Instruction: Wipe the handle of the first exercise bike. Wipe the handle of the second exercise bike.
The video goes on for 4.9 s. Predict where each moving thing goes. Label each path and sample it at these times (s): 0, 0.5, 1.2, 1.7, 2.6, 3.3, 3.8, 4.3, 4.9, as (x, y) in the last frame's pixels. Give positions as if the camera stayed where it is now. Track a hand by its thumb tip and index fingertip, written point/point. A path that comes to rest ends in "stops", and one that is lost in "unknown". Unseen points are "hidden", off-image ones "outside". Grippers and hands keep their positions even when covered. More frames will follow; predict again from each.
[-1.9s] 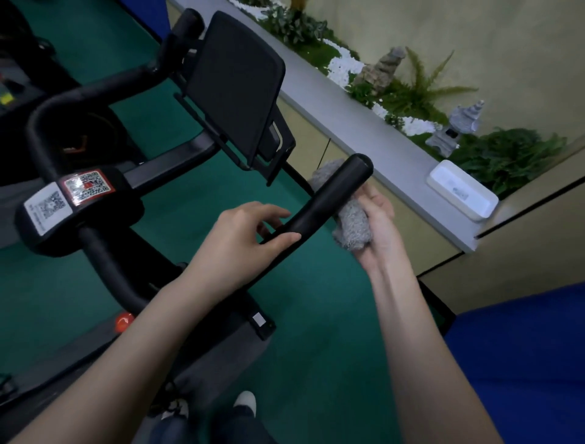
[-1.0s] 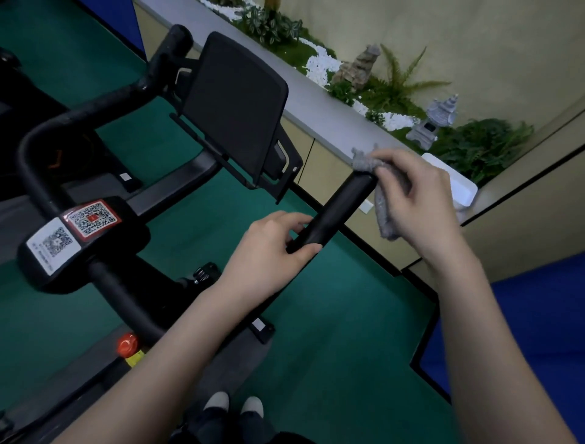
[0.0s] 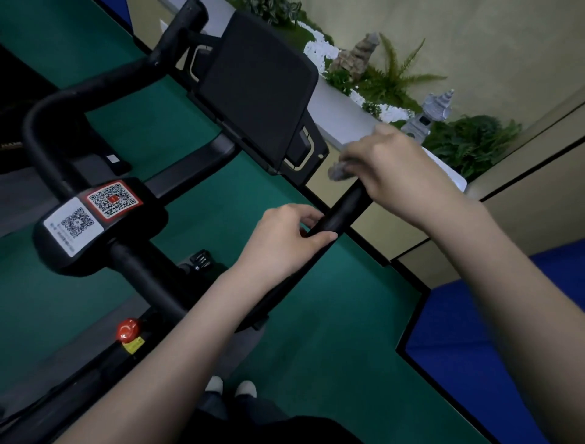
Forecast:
grey cleaning cloth: (340, 171) (399, 211) (455, 334) (551, 430) (521, 292) (490, 204) (476, 172) (418, 118) (351, 76)
left hand: (334, 231)/(329, 218) (337, 231)/(331, 209) (428, 310)/(423, 282) (456, 356)/(445, 320) (427, 264)/(416, 245) (413, 200)/(395, 188) (417, 170)/(399, 160) (362, 128)/(348, 124) (307, 110)/(291, 113)
right hand: (342, 161)/(339, 166) (407, 186)/(399, 184) (470, 319)/(463, 311) (563, 419)/(557, 408) (529, 283)/(528, 279) (493, 193)/(488, 192) (476, 163)/(472, 161) (416, 110)/(414, 107) (344, 71)/(344, 66)

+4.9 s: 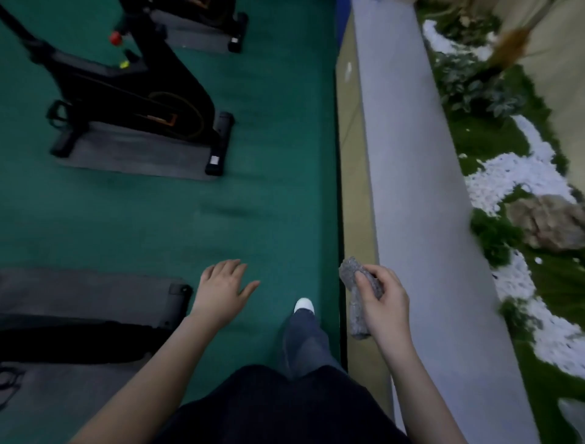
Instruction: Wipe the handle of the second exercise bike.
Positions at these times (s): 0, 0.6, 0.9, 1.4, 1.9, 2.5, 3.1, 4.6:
grey cleaning cloth: (356, 295) (349, 167) (303, 124) (208, 77) (132, 31) (40, 34) outside outside
left hand: (257, 280)/(244, 261) (260, 191)/(240, 180) (225, 151)/(205, 144) (148, 123)/(125, 124) (87, 86)/(59, 95) (18, 102)/outside outside outside
right hand: (356, 273)/(355, 268) (345, 151)/(342, 147) (298, 110)/(297, 108) (200, 68)/(196, 67) (119, 23)/(115, 23) (23, 27)/(20, 29) outside outside

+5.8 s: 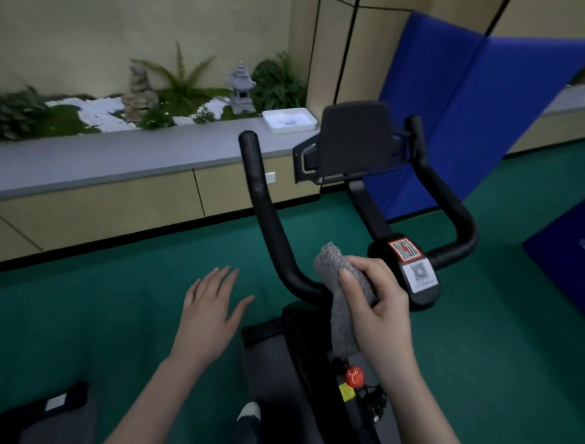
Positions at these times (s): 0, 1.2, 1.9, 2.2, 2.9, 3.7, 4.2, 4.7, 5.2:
grey cleaning cloth: (338, 293) (262, 138) (249, 154) (253, 175) (264, 164) (263, 178) (243, 136) (232, 173) (234, 162)
left hand: (253, 294)/(234, 266) (250, 165)/(244, 150) (246, 170)/(241, 150) (246, 167)/(240, 147) (250, 168)/(236, 143) (250, 169)/(241, 149) (251, 181)/(247, 170) (258, 188)/(250, 181) (263, 190)/(258, 186)
right hand: (341, 272)/(336, 263) (245, 119)/(246, 124) (248, 154)/(244, 145) (257, 165)/(253, 158) (265, 147)/(263, 144) (267, 163)/(263, 151) (256, 144)/(241, 128) (237, 165)/(226, 168) (215, 159)/(213, 168)

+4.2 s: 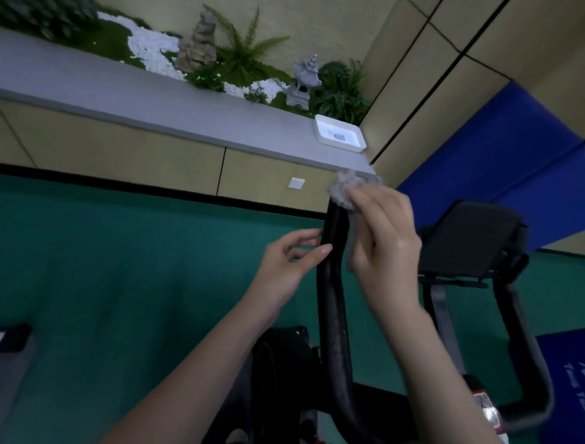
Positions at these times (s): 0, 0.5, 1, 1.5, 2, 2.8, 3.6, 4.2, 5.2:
grey cleaning cloth: (349, 200) (315, 237) (320, 221) (324, 212) (352, 172) (351, 217) (343, 261) (336, 280) (344, 285)
left hand: (328, 247)/(327, 231) (333, 260)/(324, 244) (337, 264)/(329, 252) (337, 263)/(327, 250) (333, 244)/(325, 232) (323, 237)/(329, 225) (316, 213)/(320, 197) (329, 209)/(332, 194) (366, 225)/(348, 227)
right hand: (361, 216)/(352, 189) (325, 231)/(309, 228) (300, 209)/(290, 216) (306, 205)/(296, 216) (354, 145)/(334, 146) (364, 200)/(346, 197) (356, 249)/(358, 232) (335, 267)/(335, 259) (346, 269)/(347, 263)

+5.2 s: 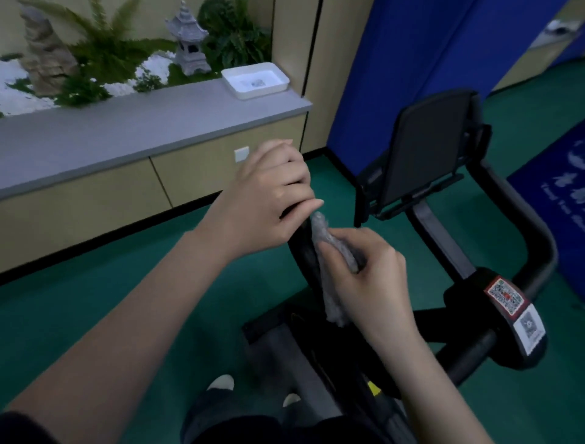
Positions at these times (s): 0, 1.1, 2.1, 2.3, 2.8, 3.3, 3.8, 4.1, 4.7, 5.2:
grey cleaning cloth: (329, 261) (338, 279) (365, 307) (360, 312) (368, 318) (356, 320) (363, 388) (328, 386) (287, 311) (292, 323)
left hand: (320, 188)/(303, 198) (330, 229)/(317, 235) (336, 246)/(326, 250) (338, 257)/(331, 259) (336, 256)/(327, 263) (336, 255)/(326, 263) (333, 265)/(331, 258) (326, 271)/(331, 256) (311, 256)/(331, 257) (326, 282)/(341, 271)
right hand: (323, 243)/(322, 236) (339, 262)/(340, 259) (345, 269)/(338, 282) (348, 272)/(342, 287) (366, 309)/(364, 302) (359, 334)/(368, 314) (376, 390)/(394, 386) (354, 398)/(355, 385) (311, 302)/(317, 290) (319, 305)/(323, 293)

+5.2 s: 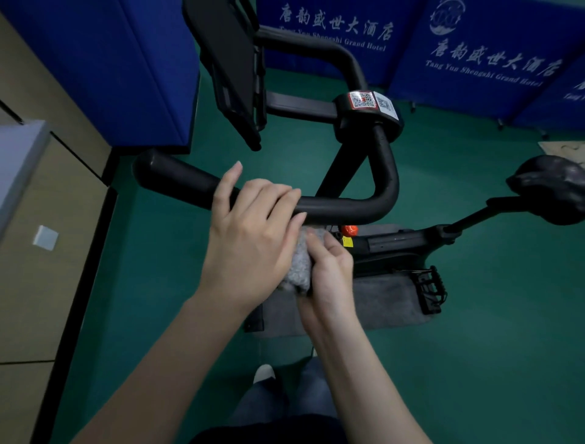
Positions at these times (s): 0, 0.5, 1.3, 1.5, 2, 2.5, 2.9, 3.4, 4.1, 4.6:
grey cleaning cloth: (301, 260) (371, 236) (380, 203) (372, 192) (349, 186) (348, 188) (368, 183) (395, 190) (403, 196) (376, 221)
left hand: (294, 206)/(288, 190) (314, 202)/(307, 189) (315, 198)/(306, 192) (320, 196)/(308, 192) (320, 199)/(309, 195) (344, 199)/(324, 195) (345, 199)/(326, 197) (344, 196)/(325, 198) (344, 194)/(323, 197) (361, 190)/(344, 190)
right hand: (300, 229)/(293, 220) (384, 226)/(395, 221) (378, 194)/(379, 182) (372, 189)/(368, 182) (345, 181)/(344, 188) (349, 184)/(344, 188) (370, 182)/(361, 181) (400, 184)/(396, 175) (413, 183)/(411, 178) (382, 190)/(370, 185)

